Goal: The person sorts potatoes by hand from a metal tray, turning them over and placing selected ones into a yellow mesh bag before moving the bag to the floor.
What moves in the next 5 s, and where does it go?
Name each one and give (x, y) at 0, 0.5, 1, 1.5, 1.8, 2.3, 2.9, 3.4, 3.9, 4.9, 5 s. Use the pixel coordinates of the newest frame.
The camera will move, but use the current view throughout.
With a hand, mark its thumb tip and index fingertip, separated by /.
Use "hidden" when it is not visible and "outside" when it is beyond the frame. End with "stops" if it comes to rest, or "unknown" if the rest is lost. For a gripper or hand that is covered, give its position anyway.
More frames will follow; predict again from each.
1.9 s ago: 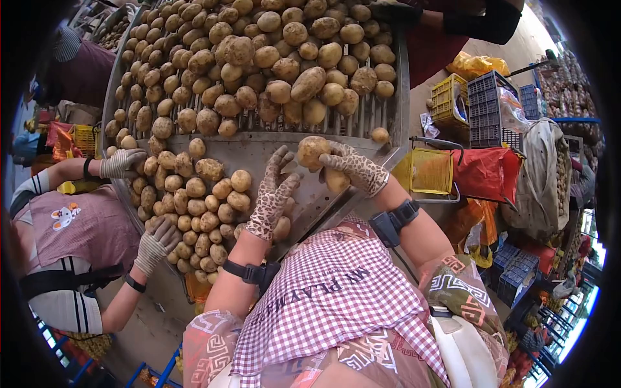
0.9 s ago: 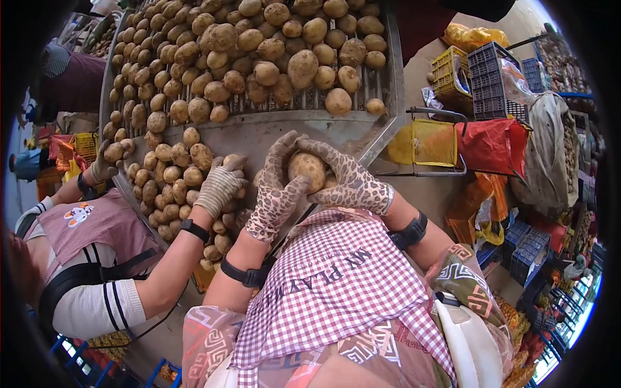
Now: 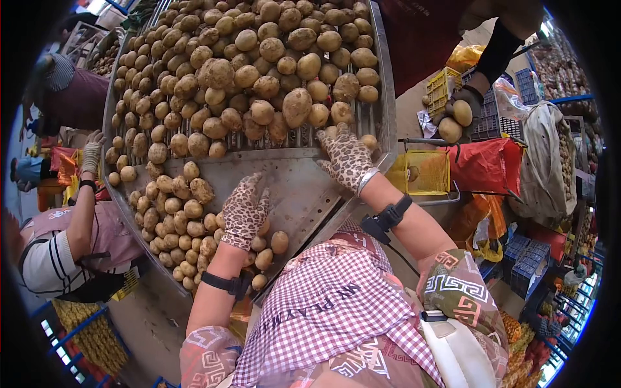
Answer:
round pale potato: (332, 133) (343, 150) (338, 166) (337, 172) (335, 175) (333, 183) (420, 177) hidden hidden hidden hidden
large oblong potato: (297, 107) (300, 114) (273, 180) (266, 210) (266, 210) hidden hidden hidden hidden hidden hidden
round pale potato: (318, 115) (318, 115) (318, 115) (315, 134) (303, 141) (321, 159) (427, 164) hidden hidden hidden hidden
round brown potato: (262, 112) (262, 112) (262, 112) (266, 128) (255, 137) (279, 161) hidden hidden hidden hidden hidden
blunt muddy potato: (278, 129) (278, 129) (278, 129) (278, 129) (278, 129) (278, 129) (278, 129) (278, 129) (250, 188) (304, 153) (335, 163)
left hand: (268, 193)/(260, 177) (300, 122)/(293, 102) (258, 170)/(267, 166) (275, 140)/(257, 116) (242, 138)/(257, 130) (257, 161)/(273, 145) (281, 215)/(277, 205) (244, 179)/(235, 159) (259, 175)/(254, 165) (275, 171)/(275, 153) (265, 167)/(260, 151)
right hand: (327, 158)/(329, 135) (350, 143)/(335, 145) (326, 162)/(328, 150) (314, 154)/(324, 127) (306, 154)/(310, 127) (333, 161)/(302, 160) (425, 158)/(429, 161) (313, 137)/(314, 115) (296, 187)/(283, 165) (317, 145)/(293, 159) (324, 156)/(305, 167)

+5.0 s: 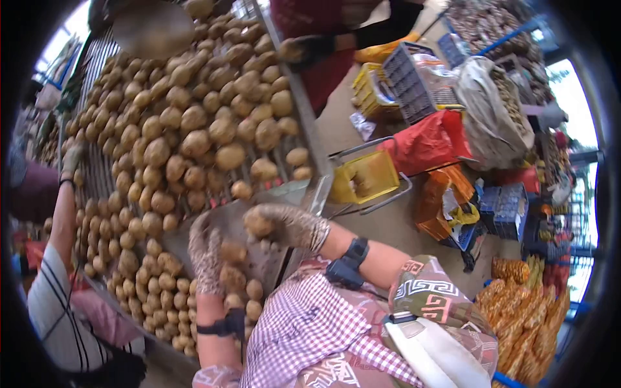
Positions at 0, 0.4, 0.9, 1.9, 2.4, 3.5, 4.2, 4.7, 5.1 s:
blunt muddy potato: (258, 223) (443, 164) hidden hidden hidden hidden hidden hidden hidden
round blemished potato: hidden hidden hidden hidden (231, 286) (221, 245) (235, 256) (262, 266) (359, 218)
smooth tan potato: hidden hidden hidden hidden hidden (180, 236) (212, 248) (238, 254) (355, 187)
left hand: (214, 230)/(205, 216) (178, 223)/(162, 210) (177, 225)/(167, 218) (230, 278)/(218, 260) (161, 262)/(149, 259) (165, 235)/(150, 226) (220, 258)/(197, 242) (249, 263)/(227, 245) (227, 272)/(212, 260)
right hand: (259, 207)/(246, 221) (448, 174)/(443, 173) (328, 206)/(320, 197) (245, 285)/(225, 260) (246, 293)/(226, 271) (212, 224)/(207, 239) (223, 244)/(212, 236) (248, 262)/(233, 249) (369, 194)/(339, 193)

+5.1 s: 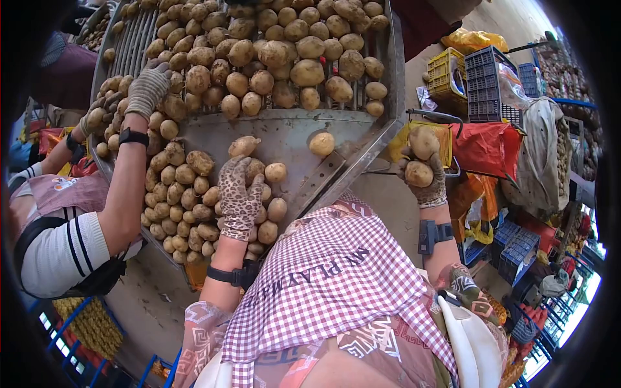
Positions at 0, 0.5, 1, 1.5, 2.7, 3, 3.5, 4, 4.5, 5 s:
large oval potato: hidden (262, 171) (244, 156) (256, 150) (302, 169) (306, 172) (431, 144) hidden hidden hidden
small yellow potato: (322, 145) (322, 145) (289, 141) (289, 162) (345, 196) (347, 197) (434, 169) hidden hidden hidden
large yellow potato: (308, 73) (308, 73) (308, 73) (308, 73) (308, 73) (308, 73) (308, 73) (306, 74) (302, 79) (302, 117)
oval tan potato: (244, 146) (244, 146) (244, 146) (244, 146) (244, 146) (244, 146) (234, 170) (228, 186) (245, 173) (237, 163)
left hand: (262, 178)/(251, 160) (268, 183)/(248, 160) (220, 147)/(251, 142) (236, 143)/(263, 135) (314, 196)/(292, 145) (313, 195)/(296, 145) (300, 149)/(294, 118) (285, 216)/(276, 197) (227, 186)/(227, 174) (216, 118)/(205, 105)
right hand: (438, 156)/(407, 143) (382, 136)/(384, 119) (300, 138)/(287, 137) (279, 144)/(268, 135) (317, 176)/(306, 147) (322, 181)/(309, 151) (444, 150)/(430, 144) (326, 88)/(319, 67) (305, 89)/(298, 67) (293, 115)/(293, 102)

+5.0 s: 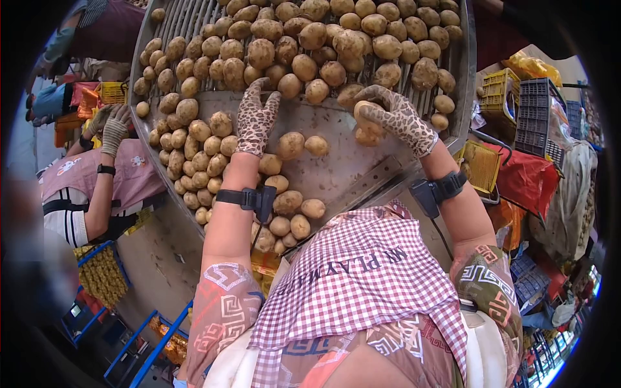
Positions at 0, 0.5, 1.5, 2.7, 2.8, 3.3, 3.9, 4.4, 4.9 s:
large yellow potato: (369, 114) (360, 175) (365, 192) (447, 196) (466, 194) hidden hidden hidden hidden
small round potato: (289, 86) (282, 116) hidden hidden hidden hidden hidden hidden hidden
oval tan potato: (291, 146) (291, 146) (313, 154) (465, 171) (482, 179) hidden hidden hidden hidden
left hand: (277, 97)/(267, 81) (271, 113)/(277, 106) (292, 138)/(329, 133) (369, 127)/(370, 119) (362, 109)/(359, 94) (354, 91)/(359, 70) (296, 107)/(287, 89) (306, 126)/(288, 108) (287, 83)/(289, 81)
right hand: (365, 112)/(365, 98) (350, 175)/(342, 163) (361, 196)/(348, 173) (470, 179)/(449, 168) (486, 181)/(472, 174) (463, 150)/(466, 141) (363, 113)/(365, 92) (365, 112)/(363, 88) (384, 79)/(384, 61)

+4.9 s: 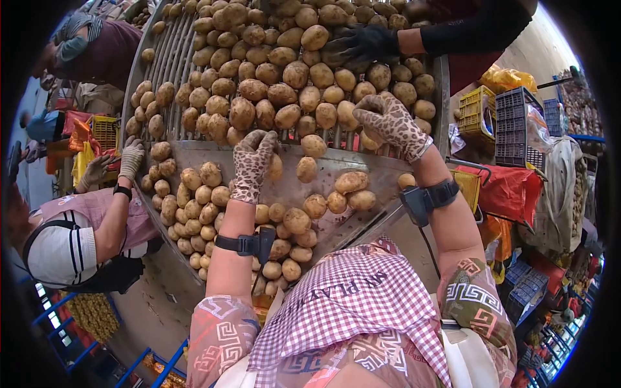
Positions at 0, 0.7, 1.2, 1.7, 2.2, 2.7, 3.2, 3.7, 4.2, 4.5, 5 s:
yellow mesh bag: (466, 190) (466, 190) (466, 190) (466, 190) (466, 190) (466, 190) (466, 190) (466, 190) (448, 197) (454, 196) (458, 199)
metal bag stand: (470, 192) (470, 192) (470, 192) (470, 192) (470, 192) (470, 192) (463, 193) (462, 193) (462, 195) (456, 195) (468, 186)
pair of large potatoes: hidden hidden (370, 216) (461, 241) hidden hidden hidden hidden hidden hidden hidden
pair of pale potatoes: hidden (285, 143) (316, 223) (380, 265) (455, 229) (450, 203) (451, 234) hidden hidden hidden hidden
left hand: (270, 137)/(272, 135) (290, 157)/(282, 128) (306, 205)/(323, 195) (384, 253)/(394, 237) (463, 216)/(458, 206) (450, 189)/(452, 187) (451, 220)/(449, 213) (441, 188)/(429, 180) (426, 180)/(420, 179) (433, 177)/(433, 178) (434, 193)/(436, 195)
right hand: (359, 128)/(359, 110) (348, 148)/(341, 130) (376, 204)/(356, 186) (471, 231)/(465, 221) (466, 221)/(460, 216) (490, 221)/(486, 218) (482, 188)/(480, 180) (492, 185)/(496, 173) (473, 183)/(471, 183) (470, 181)/(467, 178) (482, 151)/(482, 136)

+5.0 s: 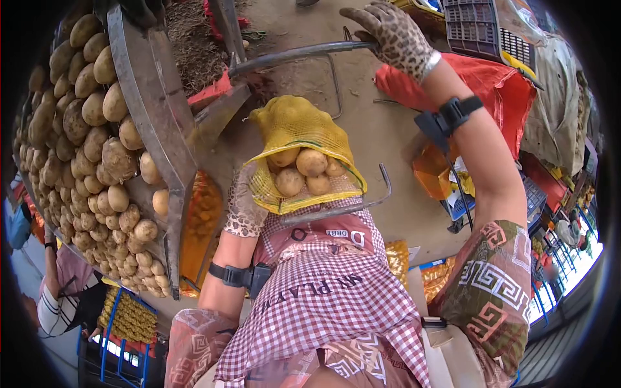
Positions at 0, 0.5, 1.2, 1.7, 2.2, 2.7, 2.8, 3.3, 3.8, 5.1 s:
yellow mesh bag: (304, 158) (288, 177) (239, 190) (242, 272) (269, 286) (250, 291) (247, 291) (241, 286) (246, 278) (251, 265)
metal bag stand: (320, 131) (304, 127) (299, 134) (321, 43) stops
left hand: (251, 162)/(270, 153) (238, 191)/(254, 177) (214, 222)/(220, 204) (235, 293)/(232, 279) (268, 312)/(267, 304) (249, 314)/(248, 308) (251, 309)/(249, 303) (241, 294)/(242, 290) (245, 286)/(246, 283) (243, 273)/(243, 271)
right hand: (370, 40)/(355, 12) (357, 186)/(358, 181) (355, 210)/(360, 227) (339, 201)/(340, 181) (262, 273)/(262, 261) (238, 276)/(237, 270) (235, 281)/(234, 275) (235, 292)/(238, 287) (241, 284)/(244, 280) (244, 264)/(246, 259)

